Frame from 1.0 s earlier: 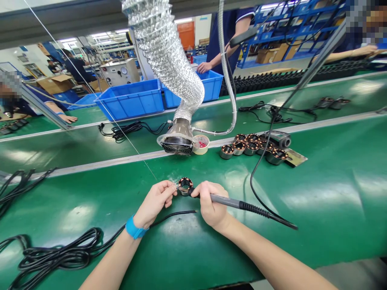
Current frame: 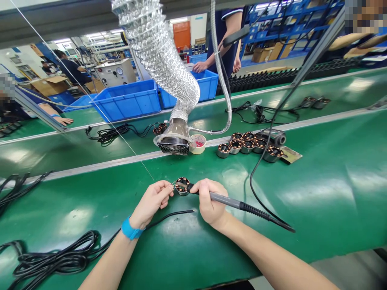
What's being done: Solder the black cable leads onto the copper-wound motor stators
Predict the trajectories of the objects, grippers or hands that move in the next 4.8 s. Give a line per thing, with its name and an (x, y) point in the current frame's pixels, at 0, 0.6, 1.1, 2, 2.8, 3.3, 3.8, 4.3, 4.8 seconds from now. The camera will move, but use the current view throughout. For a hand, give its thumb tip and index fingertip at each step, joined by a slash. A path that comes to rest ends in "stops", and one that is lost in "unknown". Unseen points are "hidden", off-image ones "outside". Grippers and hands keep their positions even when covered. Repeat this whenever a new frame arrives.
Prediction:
grey soldering iron: (221, 199) (222, 201) (222, 201) (257, 189) (240, 156) (228, 154) (229, 199) (210, 200) (200, 193)
copper-wound motor stator: (183, 186) (183, 186) (183, 186) (159, 168) (153, 160) stops
copper-wound motor stator: (223, 150) (223, 150) (223, 150) (223, 150) (223, 150) (223, 149) (211, 192) (192, 195) (188, 190)
black power cable: (106, 245) (106, 245) (109, 242) (134, 193) (116, 225) stops
left hand: (175, 184)/(173, 193) (178, 188)/(175, 192) (175, 182)/(175, 186) (149, 161)/(147, 164) (153, 211)/(157, 214) unknown
right hand: (201, 182)/(191, 193) (202, 182)/(193, 194) (202, 182)/(191, 193) (247, 171)/(241, 165) (233, 153)/(235, 141) (226, 157)/(223, 144) (218, 201)/(213, 189) (194, 207)/(198, 189) (191, 199)/(187, 185)

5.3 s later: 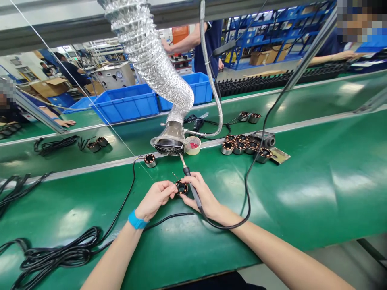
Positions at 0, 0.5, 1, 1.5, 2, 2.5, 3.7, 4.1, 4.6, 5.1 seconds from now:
grey soldering iron: (193, 191) (194, 190) (193, 189) (193, 188) (198, 183) (191, 187) (188, 193) (188, 193) (191, 190) (214, 188)
black power cable: (155, 224) (155, 224) (155, 224) (155, 224) (123, 236) (109, 238) (110, 239) (109, 240) (117, 234) (119, 229)
left hand: (175, 183)/(174, 192) (176, 183)/(176, 189) (173, 178)/(173, 182) (169, 177)/(173, 186) (189, 214)/(186, 214) (172, 187)/(174, 185) (173, 188)/(172, 191) (177, 193)/(178, 197) (174, 183)/(173, 187) (174, 179)/(173, 182)
right hand: (184, 195)/(181, 182) (185, 195)/(182, 183) (185, 196)/(181, 182) (185, 196)/(181, 182) (191, 190)/(187, 177) (181, 188)/(179, 178) (175, 192)/(175, 182) (179, 188)/(175, 183) (184, 184)/(177, 177) (198, 179)/(191, 184)

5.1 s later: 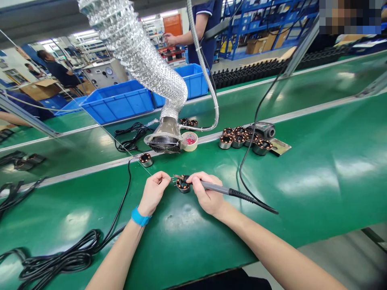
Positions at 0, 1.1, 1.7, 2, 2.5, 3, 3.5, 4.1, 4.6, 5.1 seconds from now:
grey soldering iron: (212, 186) (213, 184) (209, 186) (186, 185) (184, 184) (183, 187) (183, 186) (185, 186) (187, 184) (213, 187)
left hand: (171, 178)/(170, 181) (170, 177)/(170, 181) (171, 178)/(170, 182) (173, 179)/(173, 185) (173, 183)/(173, 188) stops
right hand: (194, 177)/(188, 183) (195, 175)/(189, 181) (190, 177)/(184, 180) (179, 180)/(170, 172) (178, 182)/(168, 171) (177, 183)/(168, 175) (178, 183)/(167, 175) (179, 184)/(169, 176) (180, 183)/(173, 175) (192, 177)/(187, 180)

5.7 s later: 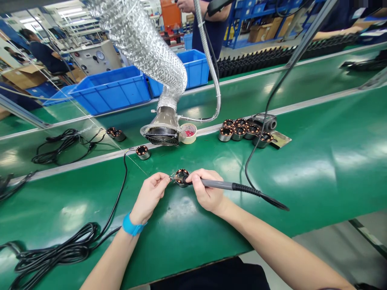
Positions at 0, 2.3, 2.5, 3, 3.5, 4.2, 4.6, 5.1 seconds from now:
grey soldering iron: (213, 184) hidden (186, 184) (194, 180) (220, 195) (221, 203) (224, 202) (226, 203)

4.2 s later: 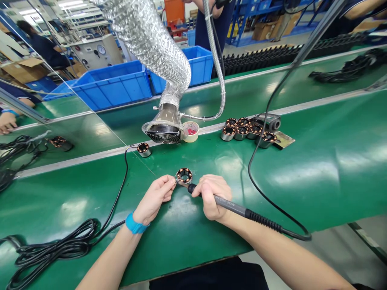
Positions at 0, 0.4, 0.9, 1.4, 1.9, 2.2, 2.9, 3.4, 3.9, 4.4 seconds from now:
grey soldering iron: (225, 203) (228, 202) (230, 203) (231, 203) (218, 203) (191, 188) (187, 178) (187, 180) (182, 186) (186, 185)
black power cable: (115, 226) (115, 226) (115, 226) (115, 226) (115, 226) (115, 227) (103, 235) (104, 238) hidden hidden
left hand: (176, 178)/(176, 186) (176, 178)/(175, 186) (177, 178)/(175, 187) (177, 178)/(175, 188) (177, 178)/(175, 188) (176, 178)/(175, 186) (166, 177)/(164, 183) (172, 176)/(171, 179) (174, 182)/(171, 180) (175, 179)/(171, 185)
right hand: (203, 186)/(193, 199) (205, 184)/(195, 197) (206, 184)/(195, 197) (208, 183)/(197, 196) (198, 184)/(189, 188) (178, 187)/(173, 175) (180, 183)/(172, 172) (180, 184)/(173, 171) (179, 184)/(167, 177) (178, 187)/(168, 177)

